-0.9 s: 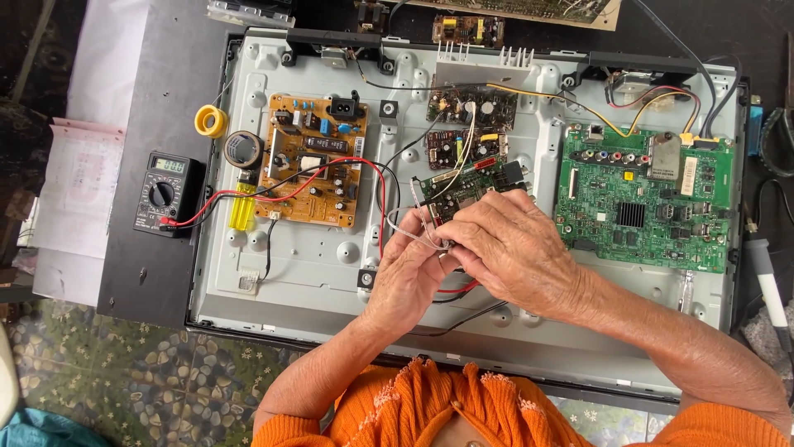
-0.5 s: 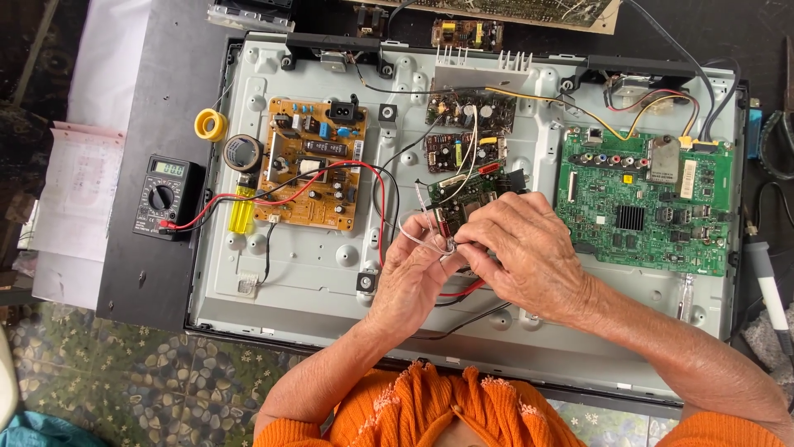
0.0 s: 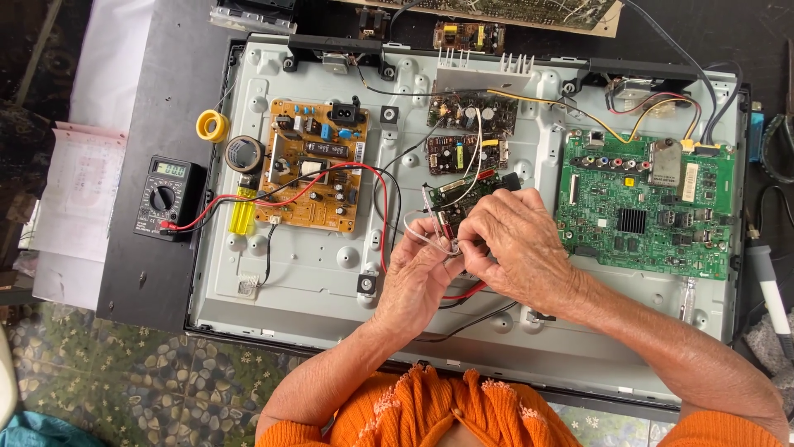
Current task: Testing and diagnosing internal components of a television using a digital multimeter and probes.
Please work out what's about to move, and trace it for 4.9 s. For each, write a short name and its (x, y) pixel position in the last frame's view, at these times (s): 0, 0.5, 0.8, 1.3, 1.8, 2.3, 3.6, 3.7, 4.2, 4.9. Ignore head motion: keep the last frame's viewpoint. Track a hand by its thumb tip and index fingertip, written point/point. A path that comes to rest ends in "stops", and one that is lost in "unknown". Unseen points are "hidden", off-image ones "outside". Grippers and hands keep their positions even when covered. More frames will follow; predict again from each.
short white wire: (423, 237) (422, 233) (442, 210) (435, 213) (432, 218) (429, 216) (427, 222) (426, 222) stops
left hand: (444, 239)/(445, 226) (441, 238)/(436, 216) (448, 245)/(435, 212) (459, 245)/(452, 219) (456, 246)/(448, 223) (458, 246)/(450, 223) (456, 250)/(448, 239) (452, 250)/(444, 243) (451, 250)/(443, 233) (454, 252)/(441, 231)
right hand: (459, 234)/(468, 243) (460, 232)/(461, 238) (466, 224)/(469, 231) (457, 226)/(466, 234) (457, 222)/(463, 229) (452, 229)/(460, 233) (454, 231)/(462, 237) (451, 234)/(462, 241) (476, 232)/(490, 235) (632, 427)/(632, 436)

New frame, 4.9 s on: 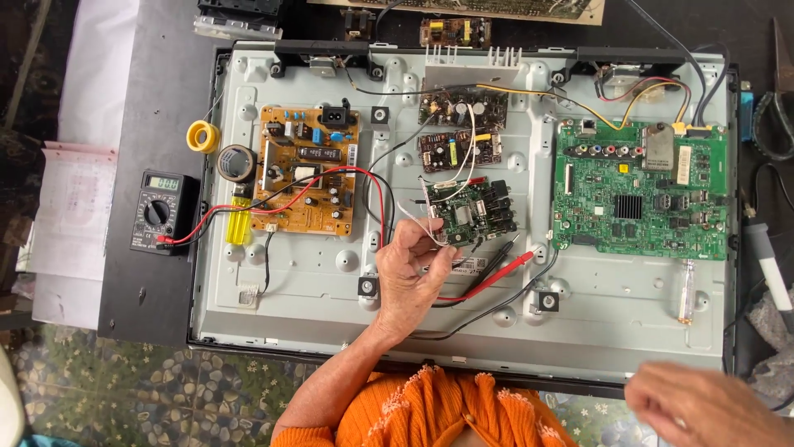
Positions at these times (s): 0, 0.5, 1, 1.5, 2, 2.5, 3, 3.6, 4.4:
left hand: (453, 249)/(439, 228) (452, 250)/(436, 235) (443, 250)/(435, 226) (446, 252)/(441, 232) (442, 252)/(438, 237) (427, 251)/(440, 238) (444, 249)/(443, 242) (440, 247)/(438, 238) (437, 246)/(438, 237)
right hand: (641, 411)/(641, 421) (592, 343)/(581, 334) (451, 240)/(455, 237) (452, 232)/(459, 241) (620, 325)/(614, 341) (644, 312)/(633, 304) (464, 260)/(464, 236) (452, 242)/(462, 231) (450, 238)/(453, 227)

